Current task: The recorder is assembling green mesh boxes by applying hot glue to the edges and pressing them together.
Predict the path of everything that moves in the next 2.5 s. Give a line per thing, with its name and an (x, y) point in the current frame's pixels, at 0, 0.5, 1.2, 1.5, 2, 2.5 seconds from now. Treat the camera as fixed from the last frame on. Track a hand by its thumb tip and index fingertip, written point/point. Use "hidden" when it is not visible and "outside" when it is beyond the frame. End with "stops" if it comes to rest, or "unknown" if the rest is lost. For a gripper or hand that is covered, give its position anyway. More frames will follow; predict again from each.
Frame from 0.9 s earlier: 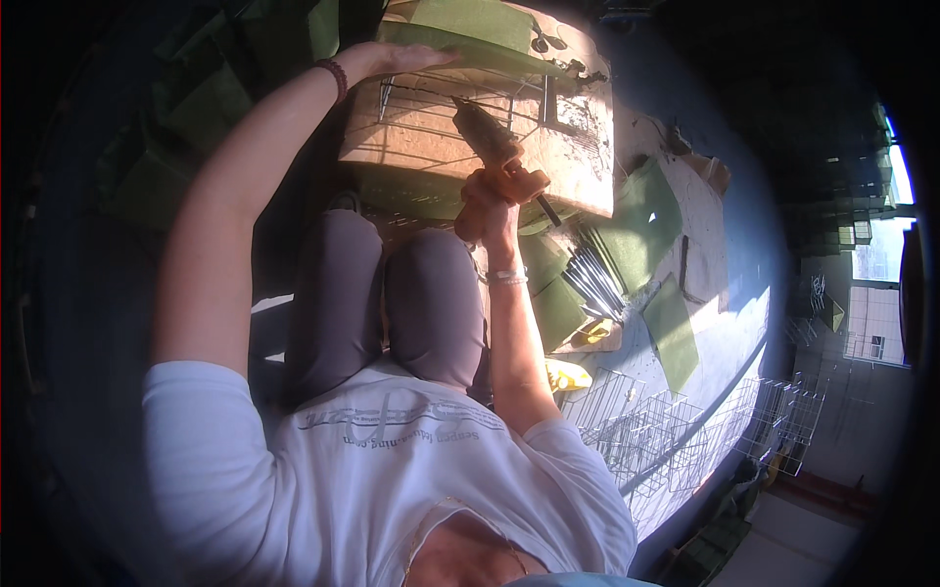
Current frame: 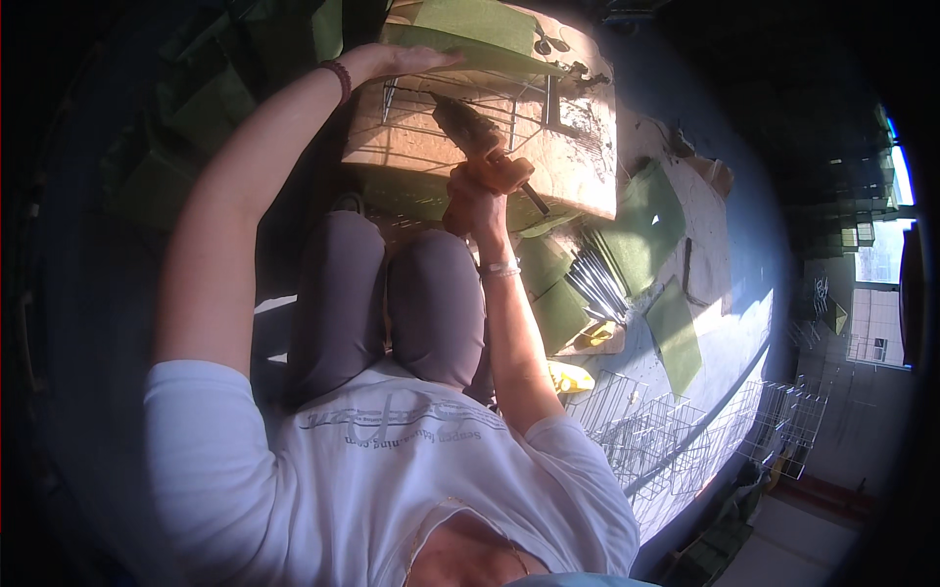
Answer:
orange hot glue gun: (482, 147) (445, 133) (439, 132) (450, 139) (564, 193) (562, 192)
right hand: (458, 177)/(461, 173) (426, 166)/(431, 157) (420, 171)/(428, 157) (434, 174)/(439, 165) (543, 206)/(550, 192) (542, 203)/(549, 192)

